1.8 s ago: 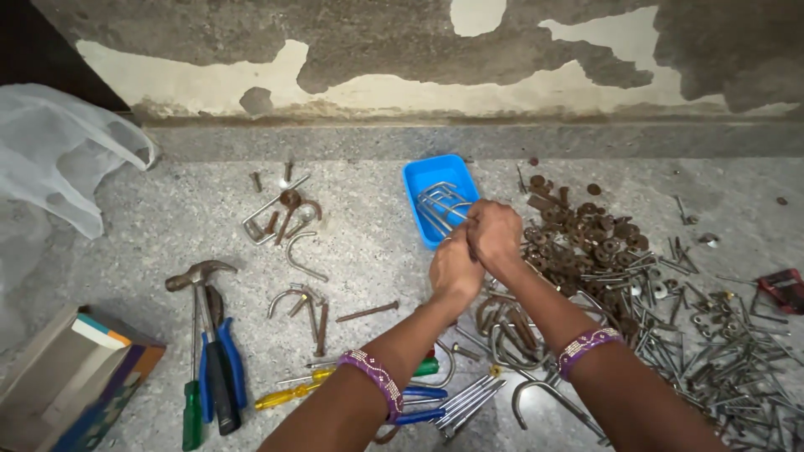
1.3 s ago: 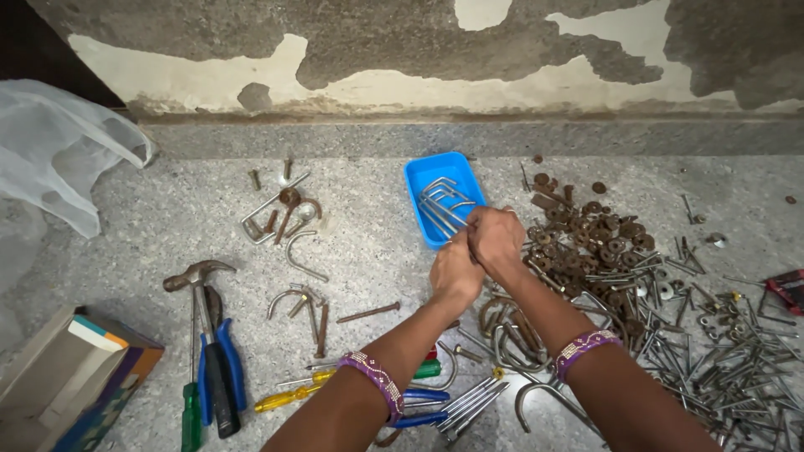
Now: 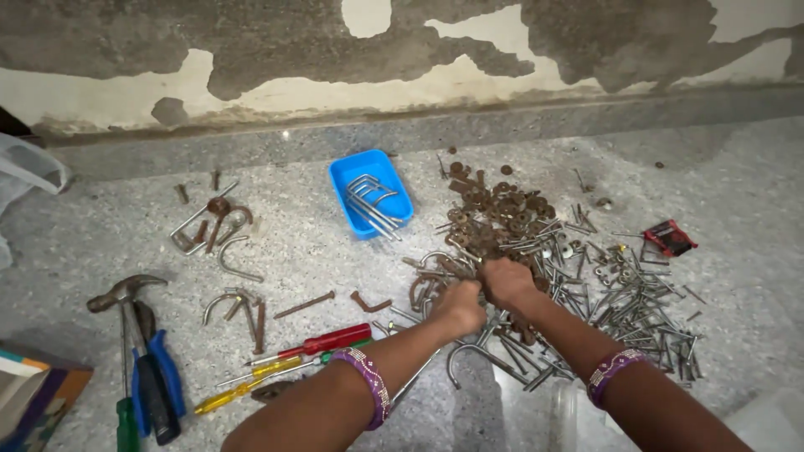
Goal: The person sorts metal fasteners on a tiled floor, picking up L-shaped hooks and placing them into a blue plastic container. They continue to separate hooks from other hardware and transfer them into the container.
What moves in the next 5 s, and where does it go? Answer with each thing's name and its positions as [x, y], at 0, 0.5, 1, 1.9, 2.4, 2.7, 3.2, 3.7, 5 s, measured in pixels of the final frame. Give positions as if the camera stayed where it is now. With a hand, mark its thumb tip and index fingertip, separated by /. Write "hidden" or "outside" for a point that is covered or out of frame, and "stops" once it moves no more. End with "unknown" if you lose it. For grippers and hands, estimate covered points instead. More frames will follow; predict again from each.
long steel hook bolt: hidden hidden hidden [462, 274] [467, 277] [469, 280] [469, 261] [437, 232] [379, 205]
left hand: [477, 312]/[478, 296] [475, 310]/[475, 295] [465, 305]/[468, 291] [451, 290]/[446, 279] [442, 288]/[441, 269] [441, 280]/[450, 271] [451, 242]/[462, 236] [421, 210]/[428, 191] [400, 223]/[391, 210]
right hand: [487, 285]/[485, 281] [484, 285]/[483, 284] [481, 298]/[481, 288] [495, 280]/[487, 276] [498, 286]/[490, 285] [497, 293]/[489, 290] [489, 287]/[482, 286] [467, 271]/[462, 272] [414, 228]/[413, 225]

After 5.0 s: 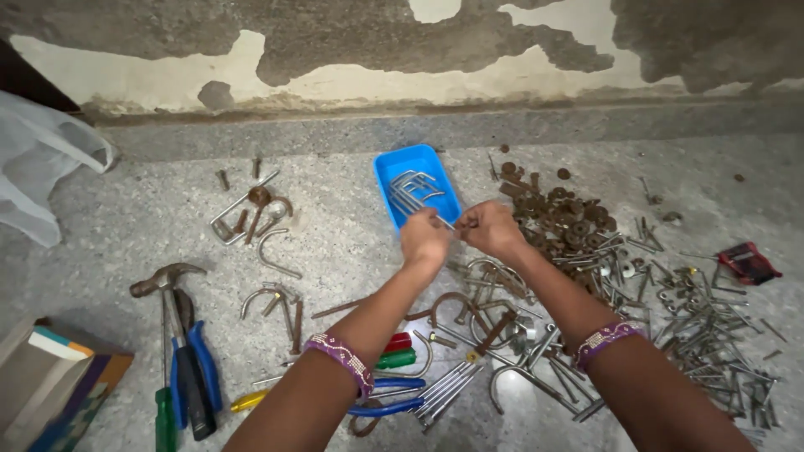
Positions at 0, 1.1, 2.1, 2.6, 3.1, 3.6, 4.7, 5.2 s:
steel J-shaped hook bolt: [529, 377] [529, 377] hidden hidden [498, 314] [489, 276] [418, 206] [410, 201]
left hand: [444, 226]/[436, 212] [485, 281]/[483, 279] [516, 374]/[511, 373] [510, 377]/[502, 365] [492, 322]/[486, 314] [470, 278]/[475, 272] [431, 241]/[424, 215] [436, 235]/[430, 212]
right hand: [459, 233]/[458, 230] [485, 269]/[478, 269] [513, 353]/[515, 345] [511, 358]/[513, 355] [505, 317]/[507, 308] [510, 295]/[499, 286] [448, 216]/[437, 210] [438, 214]/[432, 209]

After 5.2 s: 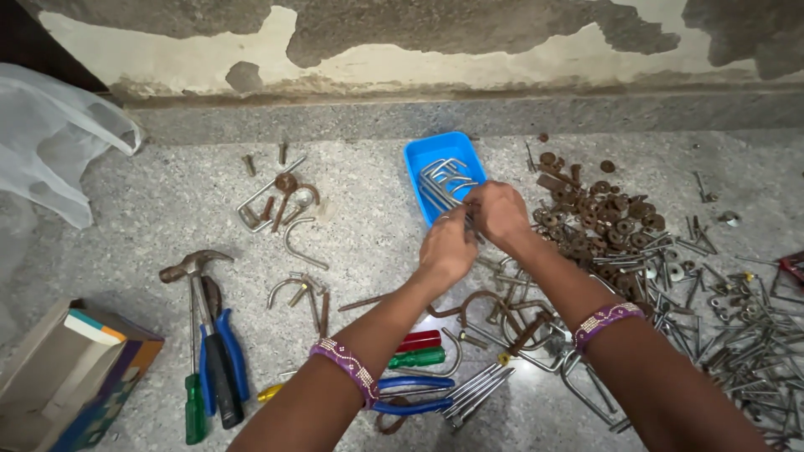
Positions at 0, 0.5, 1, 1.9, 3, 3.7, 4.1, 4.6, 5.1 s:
steel L-shaped hook bolt: [525, 358] [525, 358] [525, 358] hidden [528, 275] [476, 231] [462, 210] [445, 198] [447, 197]
left hand: [470, 232]/[464, 207] [475, 236]/[471, 211] [514, 303]/[514, 279] [521, 376]/[526, 361] [539, 289]/[538, 284] [481, 221]/[476, 222] [470, 216]/[467, 220] [485, 243]/[478, 211] [477, 242]/[475, 211]
right hand: [472, 209]/[466, 204] [473, 212]/[468, 205] [527, 262]/[524, 263] [534, 349]/[535, 342] [550, 274]/[547, 268] [520, 283]/[519, 284] [509, 259]/[509, 256] [487, 221]/[482, 220] [479, 218]/[480, 216]

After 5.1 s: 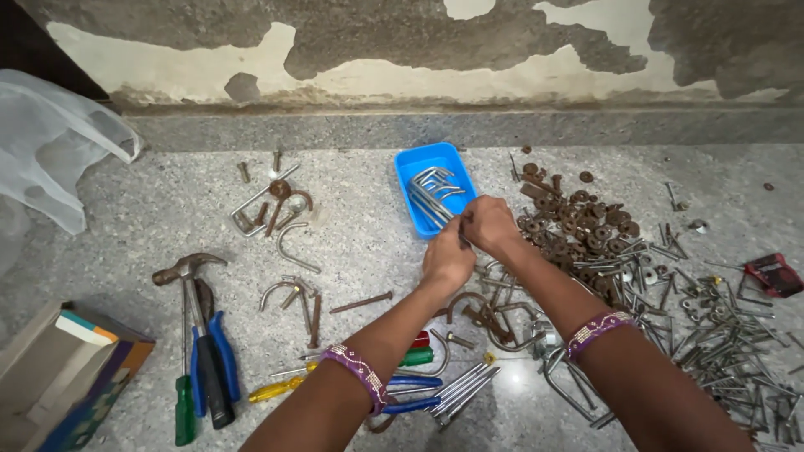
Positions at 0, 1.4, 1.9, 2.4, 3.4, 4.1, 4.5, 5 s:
square-ended steel hook bolt: [563, 393] [563, 393] [567, 390] [572, 387] [502, 230] [459, 184] [438, 187] [428, 200]
left hand: [464, 245]/[461, 216] [570, 347]/[566, 330] [550, 348]/[559, 318] [556, 330]/[557, 305] [529, 259]/[526, 274] [475, 216]/[484, 220] [457, 223]/[447, 208] [448, 231]/[449, 214]
right hand: [465, 224]/[466, 222] [563, 320]/[561, 315] [548, 335]/[564, 337] [564, 314]/[566, 322] [530, 283]/[537, 258] [484, 243]/[482, 244] [462, 222]/[468, 223] [457, 223]/[462, 223]

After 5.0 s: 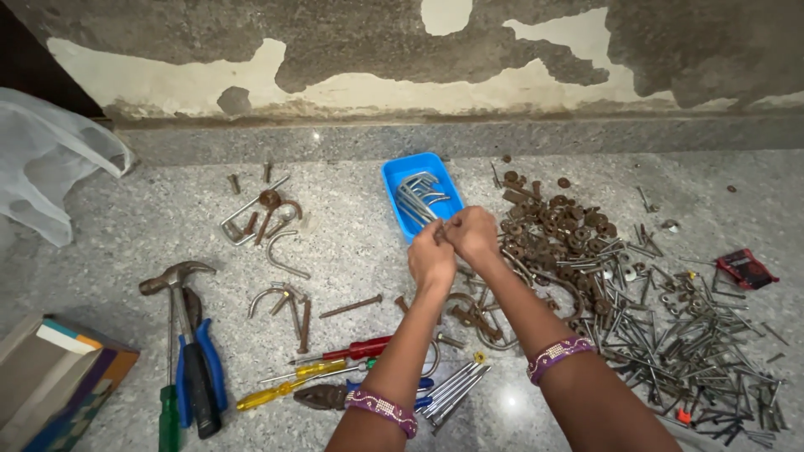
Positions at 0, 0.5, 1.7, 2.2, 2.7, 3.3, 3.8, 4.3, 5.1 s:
steel J-shaped hook bolt: [544, 376] [544, 376] [544, 376] [544, 376] [542, 379] [531, 323] [486, 274] [458, 261] [424, 211]
left hand: [438, 233]/[439, 218] [437, 241]/[435, 226] [496, 279]/[500, 263] [535, 301]/[542, 295] [529, 304]/[538, 298] [521, 299]/[521, 297] [466, 246]/[471, 247] [441, 236]/[447, 237] [434, 233]/[423, 208]
right hand: [446, 228]/[451, 228] [442, 233]/[449, 229] [524, 274]/[527, 264] [551, 327]/[553, 327] [549, 334]/[547, 328] [544, 284]/[540, 283] [503, 269]/[502, 269] [481, 278]/[479, 266] [446, 217]/[443, 211]

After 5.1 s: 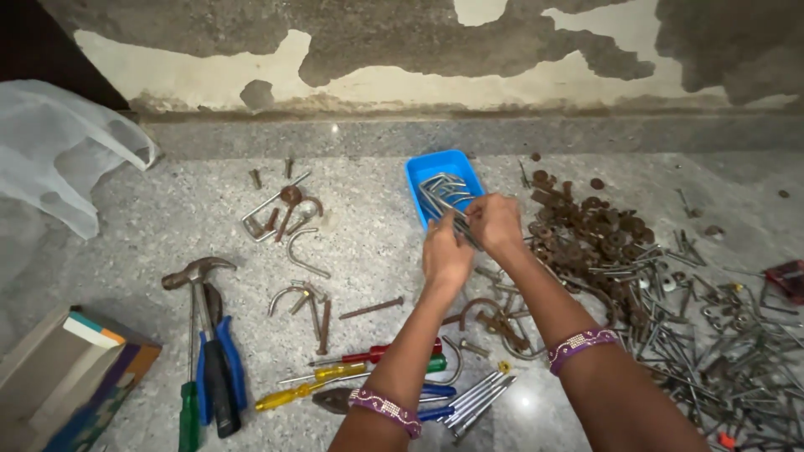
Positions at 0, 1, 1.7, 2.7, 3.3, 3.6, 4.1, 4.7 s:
curved steel hook bolt: [520, 354] [520, 354] hidden hidden [501, 290] [493, 278] [463, 239] [445, 213]
left hand: [461, 236]/[450, 209] [482, 260]/[475, 229] [524, 350]/[523, 343] [519, 346]/[517, 331] [494, 298]/[491, 285] [470, 281]/[472, 272] [450, 255]/[438, 229] [440, 242]/[434, 214]
right hand: [473, 218]/[470, 211] [484, 241]/[482, 230] [525, 340]/[535, 334] [524, 342]/[523, 339] [518, 292]/[512, 294] [516, 300]/[504, 290] [495, 268]/[491, 258] [467, 212]/[461, 204]

